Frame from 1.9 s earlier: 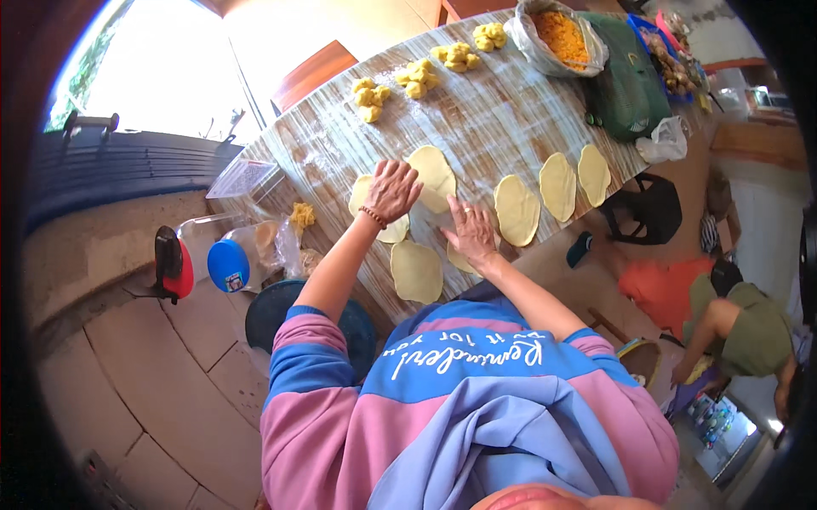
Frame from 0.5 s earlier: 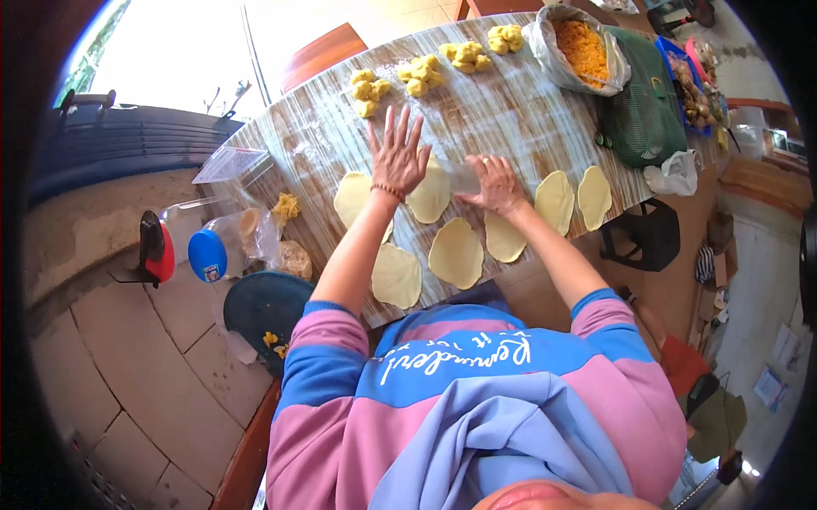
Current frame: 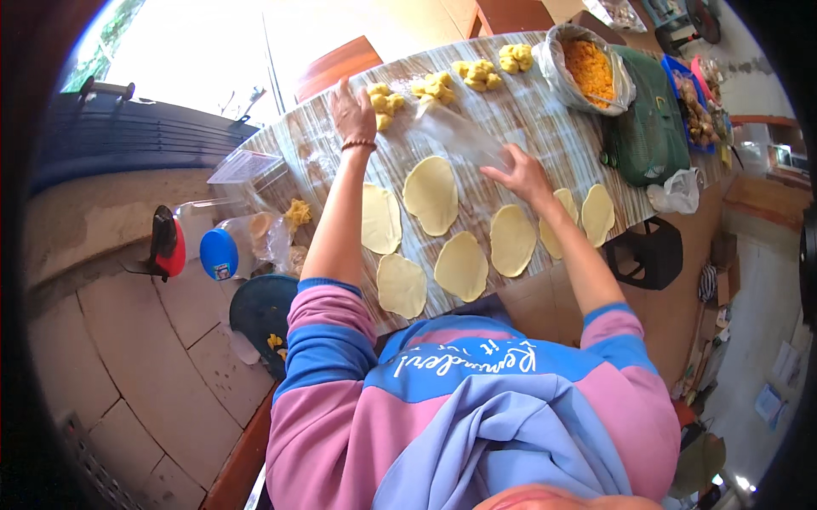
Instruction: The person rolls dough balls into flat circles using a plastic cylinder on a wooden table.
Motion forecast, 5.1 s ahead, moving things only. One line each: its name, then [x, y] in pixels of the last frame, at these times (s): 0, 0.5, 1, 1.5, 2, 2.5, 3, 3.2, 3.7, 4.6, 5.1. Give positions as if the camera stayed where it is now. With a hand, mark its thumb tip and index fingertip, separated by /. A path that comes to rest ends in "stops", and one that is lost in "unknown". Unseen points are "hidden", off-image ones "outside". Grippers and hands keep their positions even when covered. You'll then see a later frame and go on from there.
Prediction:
clear plastic bottle used as a rolling pin: [465, 138] [528, 227] [559, 205] [563, 207] [567, 205] [506, 166] [499, 198] [492, 163] [504, 176] [506, 166] [476, 189]
pale yellow dough piece: [380, 122] [376, 118] [468, 165] [479, 169] stops
left hand: [366, 87]/[348, 76] [388, 115]/[359, 105] [474, 173]/[469, 149] [470, 170]/[478, 157] [498, 150]/[492, 124] [458, 113]/[470, 133] [470, 205]/[458, 185] [461, 153]/[450, 153] [474, 182]/[464, 170] [484, 106]/[473, 112] [467, 153]/[464, 144]
right hand: [482, 173]/[501, 154] [526, 253]/[529, 256] [560, 231]/[561, 231] [571, 232]/[569, 233] [573, 233]/[570, 233] [533, 187]/[542, 156] [513, 201]/[513, 169] [501, 173]/[508, 142] [514, 187]/[519, 152] [515, 196]/[523, 181] [479, 211]/[499, 177]

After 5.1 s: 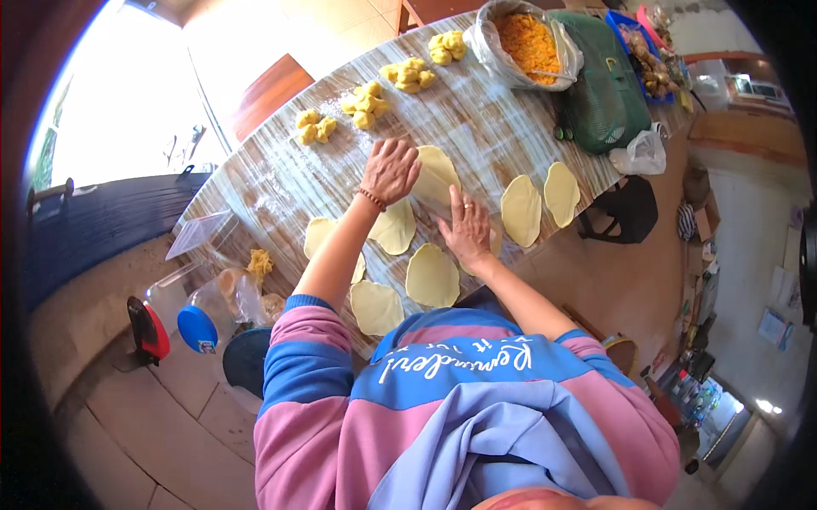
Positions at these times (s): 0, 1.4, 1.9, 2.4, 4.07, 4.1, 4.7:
clear plastic bottle used as a rolling pin: [434, 198] [448, 210] [452, 219] [455, 149] [571, 188] [571, 187] [547, 173]
pale yellow dough piece: hidden [326, 129] [326, 129] [326, 129] [494, 150] [493, 151] [505, 151]
left hand: [418, 162]/[413, 153] [409, 189]/[401, 186] [426, 224]/[413, 209] [426, 113]/[405, 90] [483, 146]/[479, 130] [485, 144]/[479, 126] [497, 127]/[479, 103]
right hand: [441, 217]/[456, 181] [468, 218]/[473, 185] [467, 223]/[472, 190] [465, 169]/[465, 124] [573, 215]/[575, 207] [574, 215]/[576, 207] [562, 198]/[570, 176]

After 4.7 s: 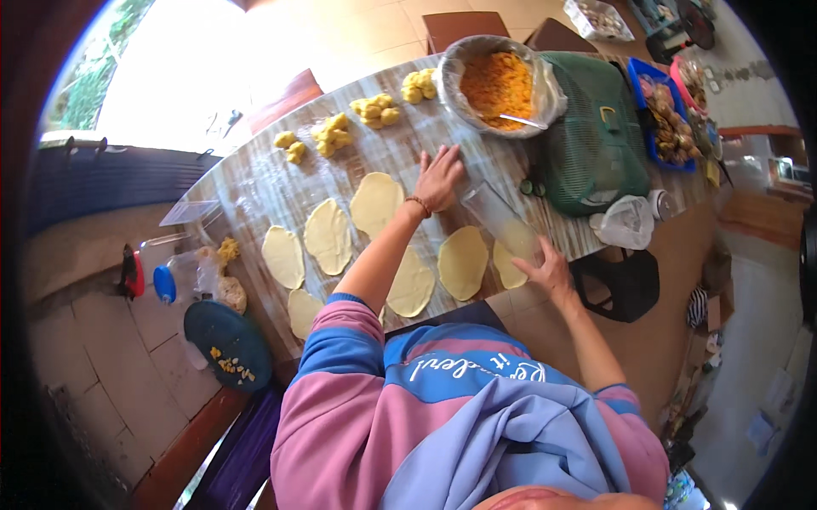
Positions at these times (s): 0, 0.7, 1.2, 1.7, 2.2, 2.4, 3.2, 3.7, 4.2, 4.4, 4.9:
clear plastic bottle used as a rolling pin: [506, 226] [459, 221] [454, 170] [465, 219] [461, 174] [469, 212] [457, 216] [457, 224] [465, 222] [472, 203] [441, 248]
left hand: [462, 169]/[452, 141] [430, 232]/[422, 210] [420, 138]/[409, 149] [434, 226]/[426, 208] [434, 112]/[428, 127] [484, 159]/[471, 161] [472, 178]/[468, 170] [469, 180]/[458, 176] [461, 189]/[455, 176] [472, 159]/[454, 159] [417, 246]/[409, 224]
right hand: [514, 256]/[532, 234] [476, 236]/[478, 198] [461, 188]/[480, 163] [477, 234]/[485, 197] [474, 208]/[481, 195] [452, 239]/[485, 218] [451, 234]/[475, 207] [455, 240]/[481, 218] [463, 236]/[485, 213] [472, 224]/[497, 202] [454, 261]/[465, 232]

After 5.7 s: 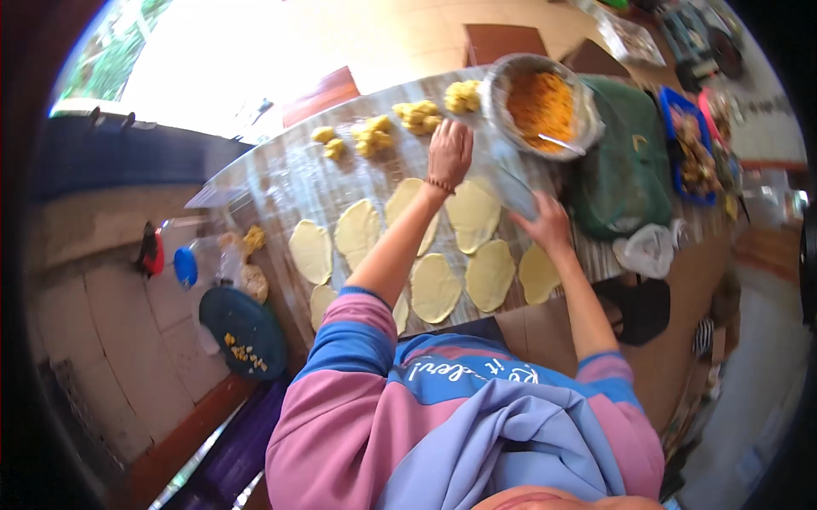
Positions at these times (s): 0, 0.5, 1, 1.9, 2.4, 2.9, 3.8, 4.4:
clear plastic bottle used as a rolling pin: [503, 185] [510, 248] [451, 249] [409, 235] [403, 228] [382, 202] [315, 190] [322, 176]
pale yellow dough piece: [334, 149] [339, 146] [301, 180] [304, 183] hidden hidden [283, 192] [283, 192]
left hand: [468, 130]/[462, 130] [345, 151]/[335, 131] [311, 177]/[303, 172] [319, 184]/[308, 161] [330, 158]/[317, 142] [327, 159]/[315, 141] [291, 199]/[283, 186] [290, 160]/[292, 165]
right hand: [510, 212]/[533, 192] [505, 281]/[523, 274] [454, 284]/[468, 277] [411, 274]/[427, 267] [402, 264]/[421, 255] [387, 238]/[408, 222] [338, 197]/[326, 165] [329, 187]/[333, 152]

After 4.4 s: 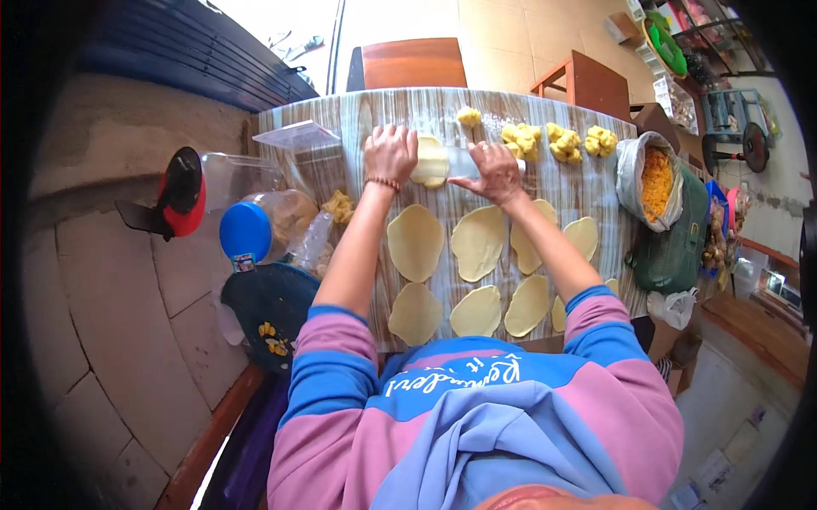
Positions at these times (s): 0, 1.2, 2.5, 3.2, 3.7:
clear plastic bottle used as a rolling pin: [447, 162] [421, 186] [432, 181] [447, 188] [449, 141]
left hand: [413, 129]/[407, 134] [424, 137]/[417, 136] [407, 134]/[400, 145] [433, 153]/[424, 131] [436, 48]/[422, 36]
right hand: [451, 178]/[468, 142] [421, 214]/[436, 175] [458, 200]/[453, 162] [455, 201]/[468, 165] [455, 164]/[480, 142]

